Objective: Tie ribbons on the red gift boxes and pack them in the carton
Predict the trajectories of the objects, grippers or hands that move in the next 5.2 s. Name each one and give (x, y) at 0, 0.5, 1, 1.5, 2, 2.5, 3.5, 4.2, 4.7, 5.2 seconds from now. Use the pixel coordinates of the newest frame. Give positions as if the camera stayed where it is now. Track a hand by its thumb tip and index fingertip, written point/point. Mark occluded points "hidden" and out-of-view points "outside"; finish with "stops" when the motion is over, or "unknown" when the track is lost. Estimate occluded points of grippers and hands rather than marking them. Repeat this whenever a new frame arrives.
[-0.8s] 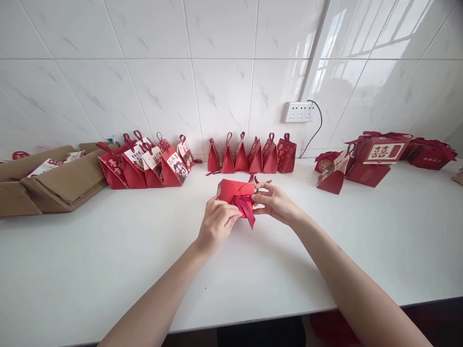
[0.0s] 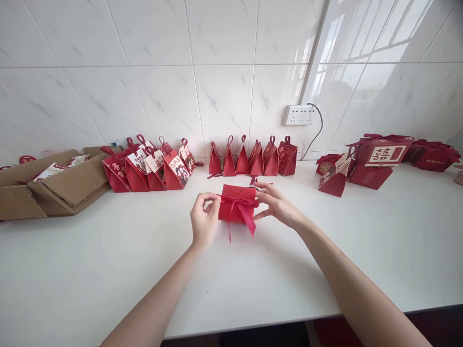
red gift box with ribbon bow: (237, 204) (241, 211) (259, 192) (285, 229) hidden hidden hidden hidden hidden hidden
left hand: (221, 199)/(219, 200) (227, 203)/(225, 201) (217, 197)/(221, 202) (225, 206)/(228, 211) (400, 252)/(395, 253) unknown
right hand: (252, 200)/(251, 187) (246, 218)/(247, 191) (266, 184)/(246, 192) (315, 207)/(262, 202) unknown

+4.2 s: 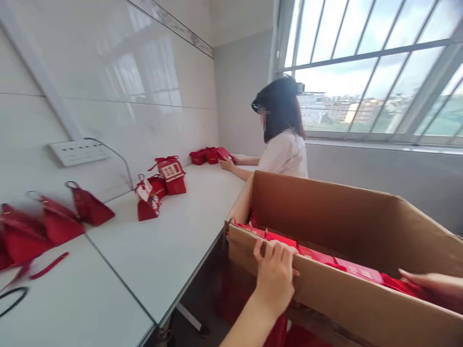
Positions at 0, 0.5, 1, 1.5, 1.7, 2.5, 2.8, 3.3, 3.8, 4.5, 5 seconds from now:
left hand: (294, 263)/(296, 253) (238, 324)/(245, 305) outside outside unknown

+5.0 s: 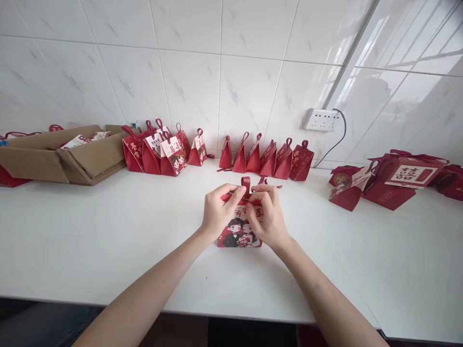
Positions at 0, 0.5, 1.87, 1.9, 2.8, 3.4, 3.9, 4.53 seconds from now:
left hand: (244, 188)/(244, 196) (244, 188)/(245, 196) (244, 199)/(245, 199) stops

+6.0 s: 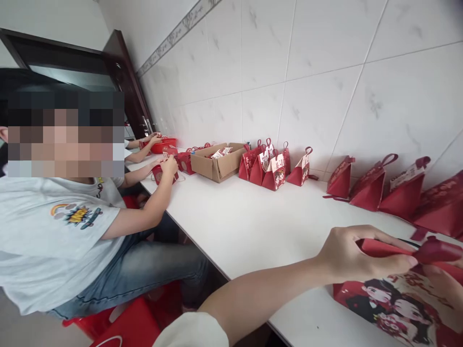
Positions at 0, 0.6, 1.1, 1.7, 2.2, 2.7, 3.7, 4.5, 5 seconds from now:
red triangular gift box with wedding couple print: (402, 294) (396, 294) (391, 293) (392, 282) stops

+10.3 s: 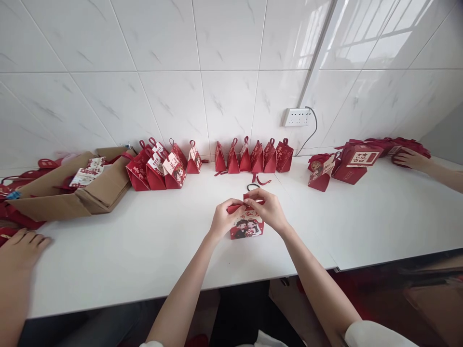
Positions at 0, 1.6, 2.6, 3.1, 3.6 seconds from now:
red triangular gift box with wedding couple print: (247, 220) (238, 254) (236, 248) (240, 254) (280, 289)
left hand: (245, 206)/(245, 205) (242, 236)/(242, 231) (236, 230)/(234, 234) (221, 235)/(230, 237) (244, 267)/(269, 278)
right hand: (246, 199)/(245, 199) (236, 231)/(239, 232) (238, 222)/(236, 220) (244, 222)/(246, 221) (280, 213)/(252, 219)

